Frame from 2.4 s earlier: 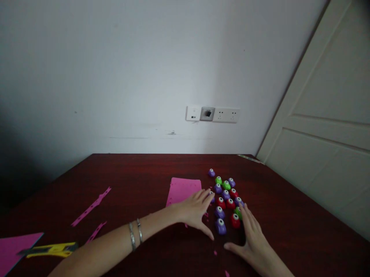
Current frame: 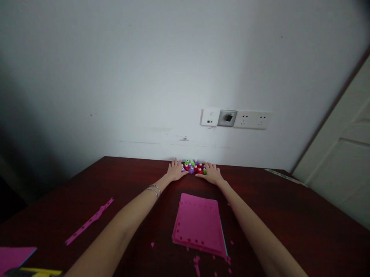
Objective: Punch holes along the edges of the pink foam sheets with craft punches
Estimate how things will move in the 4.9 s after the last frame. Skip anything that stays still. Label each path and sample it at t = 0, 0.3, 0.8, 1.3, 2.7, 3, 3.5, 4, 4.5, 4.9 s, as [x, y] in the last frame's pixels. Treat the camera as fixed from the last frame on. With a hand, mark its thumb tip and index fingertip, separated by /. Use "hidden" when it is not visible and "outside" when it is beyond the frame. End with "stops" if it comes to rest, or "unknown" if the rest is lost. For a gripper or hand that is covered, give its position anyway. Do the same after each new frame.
bunch of colorful craft punches: [194, 167] [196, 167] [193, 168] [189, 180] stops
stack of punched pink foam sheets: [199, 223] [199, 223] [199, 223] [199, 225] [196, 224] [196, 224] [197, 224] [205, 202] [204, 206] [206, 200]
left hand: [188, 172]/[180, 161] [187, 169]/[181, 160] [183, 166]/[180, 159] [184, 195]/[189, 192] unknown
right hand: [196, 174]/[204, 163] [198, 171]/[209, 162] [203, 172]/[213, 163] [214, 211]/[213, 199] [207, 230]/[217, 208] [208, 230]/[218, 209] [208, 230]/[216, 205] [212, 197]/[212, 193] [212, 204]/[213, 195] [215, 202]/[214, 192]

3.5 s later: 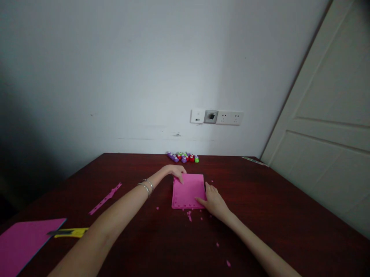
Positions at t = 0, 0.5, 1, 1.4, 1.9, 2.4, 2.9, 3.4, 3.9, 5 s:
stack of punched pink foam sheets: [189, 191] [194, 172] [194, 178] [195, 174] [194, 174] [202, 167] [218, 164] [223, 166] [231, 167] [232, 169]
small pink foam scraps: [194, 215] [194, 215] [194, 215] [194, 215] [194, 215] [194, 215] [194, 215] [189, 206] [149, 187] [149, 187]
left hand: [184, 186]/[182, 180] [183, 166]/[184, 160] [188, 175]/[187, 171] [186, 173]/[187, 171] [184, 175]/[185, 169] [183, 171]/[185, 164] [245, 268]/[255, 253] [185, 190]/[186, 181] [205, 215]/[208, 199] [228, 206]/[229, 195]
right hand: [197, 198]/[203, 182] [200, 173]/[200, 172] [200, 179]/[201, 174] [202, 178]/[202, 172] [202, 179]/[202, 172] [209, 173]/[211, 169] [222, 170]/[225, 169] [228, 171]/[232, 170] [235, 173]/[240, 172] [238, 176]/[243, 175]

